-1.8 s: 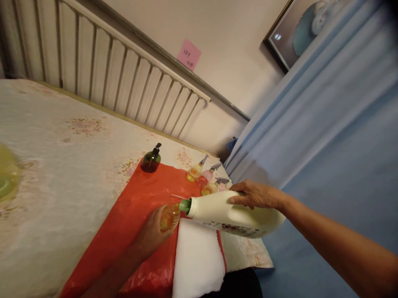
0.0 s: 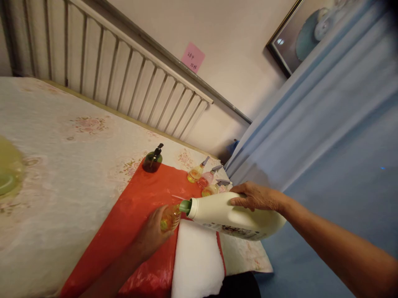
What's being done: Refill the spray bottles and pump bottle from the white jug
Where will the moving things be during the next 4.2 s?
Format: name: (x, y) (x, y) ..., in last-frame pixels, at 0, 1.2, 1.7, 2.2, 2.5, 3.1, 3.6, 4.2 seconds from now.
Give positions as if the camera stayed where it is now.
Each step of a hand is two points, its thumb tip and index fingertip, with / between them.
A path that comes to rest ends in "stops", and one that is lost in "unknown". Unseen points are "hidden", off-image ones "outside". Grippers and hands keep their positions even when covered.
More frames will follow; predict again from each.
white jug with green spout: (234, 215) (181, 177) (152, 191) stops
yellow spray bottle body: (170, 219) (177, 233) (177, 234) (174, 232) (174, 231) (176, 231) (173, 230) (175, 236)
grey trigger spray head with tube: hidden (201, 213) (201, 213) (201, 213) (203, 211) (205, 208) (222, 210) (225, 251)
left hand: (170, 226)/(168, 205) (174, 244)/(175, 218) (172, 248)/(178, 220) (174, 245)/(174, 215) (177, 240)/(173, 215) (184, 239)/(176, 218) (179, 239)/(171, 217) (185, 270)/(183, 246)
right hand: (229, 203)/(233, 207) (214, 161)/(202, 179) (187, 173)/(176, 193) (200, 195)/(199, 197) (203, 208)/(202, 206) (201, 206)/(202, 206) (217, 205)/(214, 205) (218, 238)/(213, 241)

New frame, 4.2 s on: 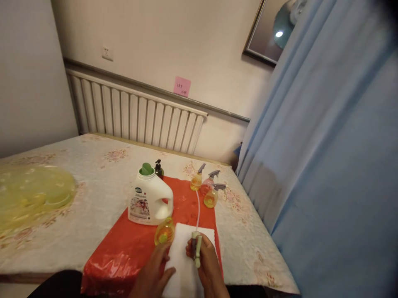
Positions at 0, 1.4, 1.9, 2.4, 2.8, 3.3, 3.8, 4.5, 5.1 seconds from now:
grey trigger spray head with tube: (196, 246) (182, 260) (180, 267) (200, 234) (205, 199) (181, 199) (169, 213) stops
right hand: (194, 235)/(192, 239) (188, 265)/(186, 247) (189, 276)/(185, 255) (195, 242)/(196, 234) (198, 209)/(200, 202) (177, 206)/(177, 202) (168, 223)/(166, 220) (169, 225)/(168, 221) (166, 225)/(169, 222)

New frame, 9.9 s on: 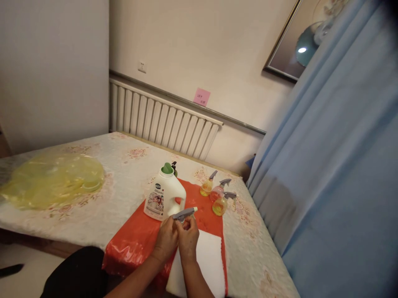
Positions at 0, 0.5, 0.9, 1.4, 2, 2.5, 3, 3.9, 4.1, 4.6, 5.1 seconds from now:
left hand: (180, 223)/(181, 221) (179, 223)/(182, 220) (181, 223)/(182, 220) (179, 223)/(181, 222) (179, 224)/(180, 223) (180, 224)/(182, 221) (180, 224)/(181, 221) (174, 229)/(175, 217) (165, 233)/(166, 227) (147, 241)/(149, 238) (139, 238)/(141, 236)
right hand: (179, 221)/(182, 222) (180, 220)/(182, 222) (182, 221)/(180, 224) (180, 221)/(181, 224) (180, 222)/(181, 224) (181, 222)/(182, 228) (181, 222)/(181, 227) (179, 224)/(181, 218) (177, 230)/(181, 220) stops

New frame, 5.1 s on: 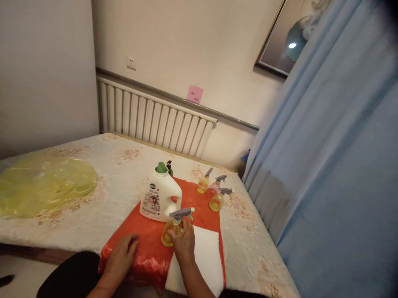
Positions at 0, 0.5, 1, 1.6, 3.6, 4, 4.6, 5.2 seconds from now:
yellow spray bottle body: (170, 234) (170, 234) (169, 234) (170, 235) (203, 194) stops
grey trigger spray head with tube: (182, 214) (181, 213) (181, 214) (183, 213) (213, 181) stops
left hand: (135, 240)/(137, 237) (133, 238)/(136, 236) (132, 237)/(134, 234) (125, 232)/(128, 233) unknown
right hand: (174, 231)/(177, 221) (174, 231)/(177, 221) (174, 231)/(177, 222) (175, 229)/(177, 221) (206, 186)/(209, 185) (206, 189)/(210, 186) (198, 237)/(193, 233) (195, 241)/(190, 242)

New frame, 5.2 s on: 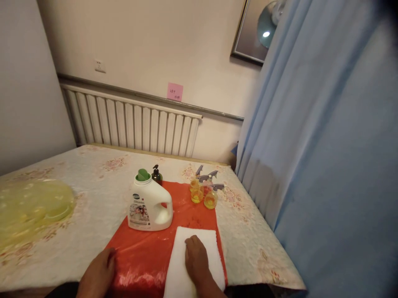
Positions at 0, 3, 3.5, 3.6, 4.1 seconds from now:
dark green pump bottle: (157, 176) (160, 169) (173, 214) (166, 225) (156, 229)
right hand: (191, 246)/(185, 248) (166, 161)/(170, 159) (188, 199)/(192, 197) (184, 207)/(188, 207) (171, 215)/(174, 215)

